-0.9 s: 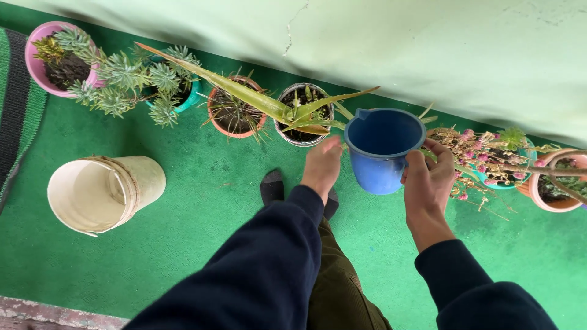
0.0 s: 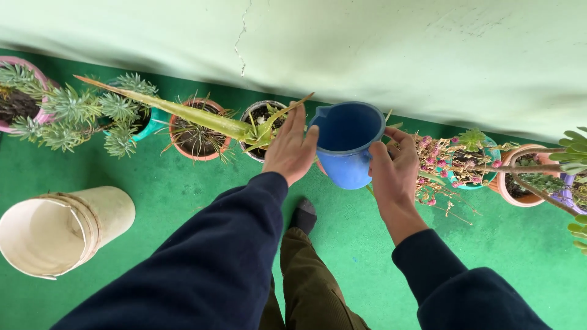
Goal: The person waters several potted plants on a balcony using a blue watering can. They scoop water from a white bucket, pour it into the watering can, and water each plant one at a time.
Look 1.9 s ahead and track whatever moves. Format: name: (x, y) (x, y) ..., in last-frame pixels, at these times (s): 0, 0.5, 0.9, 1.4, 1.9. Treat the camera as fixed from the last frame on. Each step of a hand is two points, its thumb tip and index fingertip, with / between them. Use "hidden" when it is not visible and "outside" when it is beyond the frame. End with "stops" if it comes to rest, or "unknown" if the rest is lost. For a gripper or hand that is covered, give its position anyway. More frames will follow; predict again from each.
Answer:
blue plastic watering jug: (349, 144) (325, 142) (304, 136) (292, 137) (282, 136)
left hand: (314, 127)/(300, 107) (278, 138)/(259, 114) (266, 142)/(245, 112) (248, 147)/(227, 116) (246, 147)/(227, 117)
right hand: (373, 148)/(382, 132) (347, 143)/(356, 124) (320, 138)/(331, 116) (296, 138)/(316, 114) (280, 130)/(303, 108)

